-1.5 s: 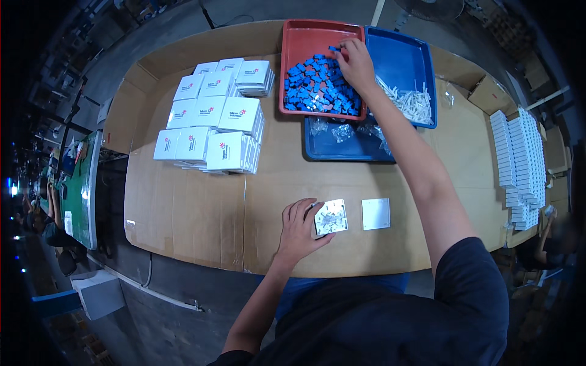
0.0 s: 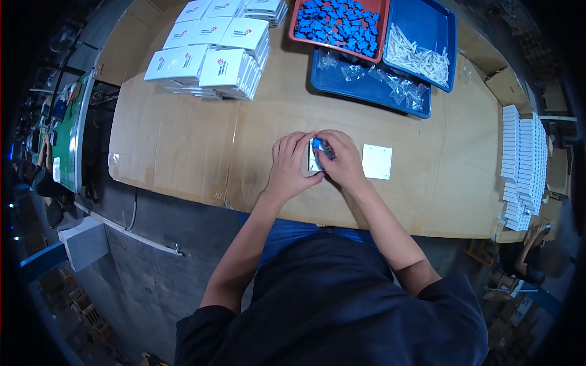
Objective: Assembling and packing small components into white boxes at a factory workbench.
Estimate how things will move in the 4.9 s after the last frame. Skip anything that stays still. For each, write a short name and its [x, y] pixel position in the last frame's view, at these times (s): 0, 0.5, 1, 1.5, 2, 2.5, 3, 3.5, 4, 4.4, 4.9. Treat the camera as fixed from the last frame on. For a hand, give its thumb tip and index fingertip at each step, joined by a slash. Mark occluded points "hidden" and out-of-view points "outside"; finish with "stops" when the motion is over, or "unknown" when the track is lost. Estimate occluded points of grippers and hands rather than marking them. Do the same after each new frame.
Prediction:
white plastic box base: [320, 156] [319, 156] [319, 150] [322, 147] [311, 157] [335, 162] [352, 172] [347, 174] [349, 179] [348, 183] [348, 188]
white box lid with logo: [377, 162] [377, 162] [377, 162] [375, 164] [374, 157] [387, 150] [374, 148] [354, 159] [352, 167] [352, 172] [351, 176]
small blue connector: [317, 144] [315, 144] [314, 137] [314, 129] [327, 163] [352, 174] [365, 185] [363, 184] [363, 190] [362, 193] [362, 196]
small clear bag of parts: hidden hidden hidden [321, 150] [310, 154] [335, 159] [350, 168] [345, 171] [347, 177] [347, 181] [347, 186]
left hand: [319, 174]/[313, 133] [319, 174]/[314, 132] [319, 173]/[311, 133] [328, 172]/[311, 132] [300, 149]/[309, 129] [312, 143]/[348, 141] [332, 149]/[365, 153] [325, 151]/[357, 151] [331, 156]/[362, 158] [333, 160]/[361, 164] [333, 164]/[359, 166]
right hand: [321, 150]/[320, 137] [318, 150]/[317, 140] [323, 155]/[321, 140] [378, 182]/[380, 164] [381, 156]/[385, 147] [391, 150]/[384, 132] [387, 144]/[361, 128] [359, 165]/[344, 145] [353, 169]/[339, 155] [353, 169]/[340, 162] [349, 171]/[336, 166]

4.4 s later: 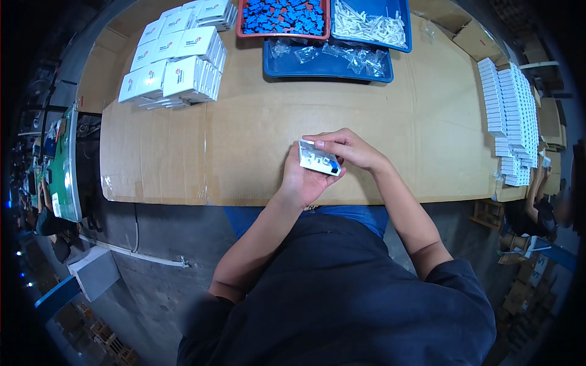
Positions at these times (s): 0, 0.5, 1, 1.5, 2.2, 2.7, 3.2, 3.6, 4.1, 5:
white plastic box base: [319, 160] [321, 165] [319, 161] [319, 164] [320, 164] [313, 165] [321, 174] [327, 159] [329, 158] [327, 164]
white box lid with logo: [318, 147] [319, 152] [318, 149] [317, 150] [317, 151] [319, 155] [334, 171] [356, 134] [332, 137] [327, 147]
left hand: [299, 140]/[328, 138] [301, 144]/[328, 141] [298, 141]/[327, 138] [297, 144]/[326, 141] [304, 142]/[327, 144] [300, 140]/[326, 140] [294, 139]/[340, 141] [302, 132]/[342, 134] [300, 131]/[340, 130] [304, 135]/[336, 137]
right hand: [317, 143]/[305, 140] [315, 147]/[304, 146] [319, 145]/[305, 139] [319, 156]/[306, 144] [313, 148]/[305, 145] [316, 166]/[308, 143] [331, 206]/[324, 155] [373, 138]/[347, 104] [339, 145]/[321, 125] [331, 145]/[314, 137]

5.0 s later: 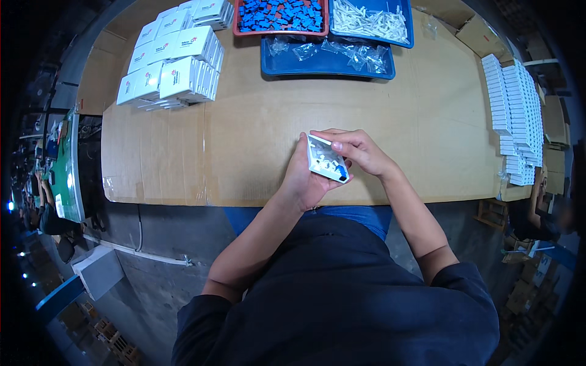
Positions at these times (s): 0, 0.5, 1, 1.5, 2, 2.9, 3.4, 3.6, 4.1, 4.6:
white plastic box base: [327, 164] [326, 164] [326, 160] [326, 165] [316, 161] [323, 143] [308, 138] [311, 135] [323, 129] [327, 145]
white box lid with logo: [326, 146] [325, 146] [325, 144] [324, 150] [326, 158] [325, 156] [311, 149] [314, 144] [323, 141] [328, 155]
left hand: [304, 134]/[337, 136] [303, 138]/[335, 139] [303, 135]/[335, 133] [305, 138]/[334, 139] [296, 134]/[331, 131] [319, 154]/[324, 133] [302, 141]/[310, 124] [297, 136]/[300, 117] [313, 148]/[304, 122] [323, 163]/[323, 134]
right hand: [331, 145]/[313, 136] [327, 141]/[312, 138] [328, 144]/[312, 133] [324, 148]/[310, 141] [324, 179]/[307, 143] [345, 143]/[335, 130] [330, 145]/[325, 132] [328, 154]/[328, 135] [336, 146]/[338, 119] [340, 161]/[340, 133]

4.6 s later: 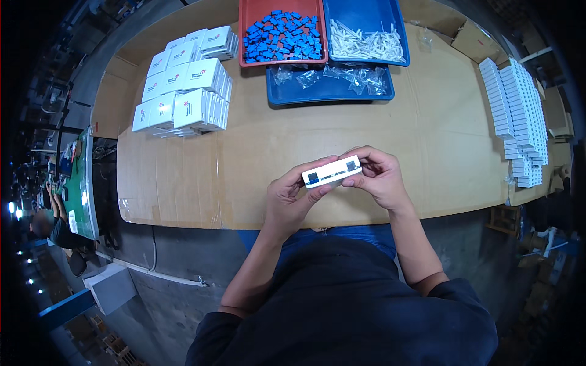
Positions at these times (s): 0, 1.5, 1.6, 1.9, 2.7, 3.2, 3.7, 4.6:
left hand: [328, 187]/[327, 160] [321, 185]/[319, 163] [321, 186]/[320, 164] [329, 184]/[323, 159] [330, 193]/[326, 170] [330, 190]/[327, 169] [331, 189]/[326, 165] [324, 186]/[318, 167]

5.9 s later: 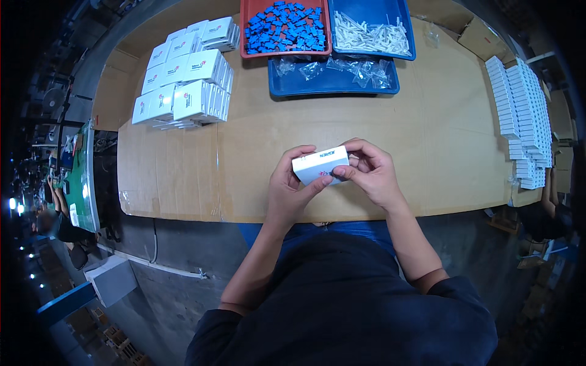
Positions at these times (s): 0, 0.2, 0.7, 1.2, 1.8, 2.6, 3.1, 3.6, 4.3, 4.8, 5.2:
white plastic box base: [320, 159] [320, 158] [330, 155] [329, 151] [329, 164] [322, 181] [326, 167] [328, 161] [322, 159] [316, 167] [319, 160]
white box lid with logo: [323, 171] [321, 170] [329, 167] [333, 161] [330, 174] [322, 186] [328, 176] [327, 175] [322, 170] [318, 178] [317, 171]
left hand: [326, 175]/[318, 157] [321, 176]/[314, 158] [322, 172]/[316, 155] [327, 172]/[321, 156] [328, 177]/[323, 160] [323, 192]/[319, 165] [319, 183]/[311, 163] [322, 177]/[315, 159] [315, 172]/[310, 158] [320, 175]/[312, 162] [312, 176]/[306, 160]
right hand: [338, 171]/[338, 150] [335, 173]/[335, 151] [335, 170]/[338, 146] [339, 164]/[344, 147] [337, 177]/[333, 158] [335, 183]/[330, 155] [340, 177]/[335, 149] [335, 177]/[335, 159] [328, 171]/[330, 153] [326, 178]/[325, 163] [327, 175]/[331, 151]

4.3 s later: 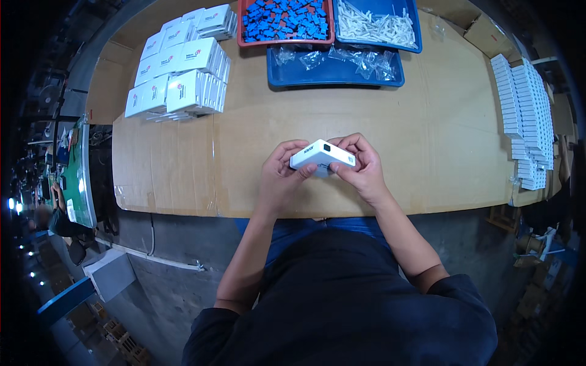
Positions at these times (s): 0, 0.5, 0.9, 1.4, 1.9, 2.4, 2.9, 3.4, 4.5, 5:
white plastic box base: [323, 154] [317, 162] [320, 155] [319, 147] [323, 158] [331, 162] [325, 144] [407, 160] [509, 138] [505, 134]
white box lid with logo: [322, 165] [318, 174] [318, 166] [319, 157] [323, 169] [335, 157] [325, 148] [409, 164] [509, 138] [505, 134]
left hand: [315, 167]/[310, 152] [321, 171]/[313, 156] [312, 172]/[305, 154] [308, 162]/[303, 149] [317, 168]/[311, 155] [339, 184]/[320, 137] [323, 157]/[308, 152] [372, 200]/[375, 174] [374, 176]/[378, 167] [375, 180]/[377, 170]
right hand: [329, 166]/[332, 147] [327, 174]/[326, 158] [328, 171]/[333, 146] [326, 165]/[327, 145] [327, 169]/[325, 154] [343, 146]/[329, 144] [354, 150]/[350, 129] [396, 175]/[419, 141] [502, 128]/[516, 143] [498, 126]/[506, 136]

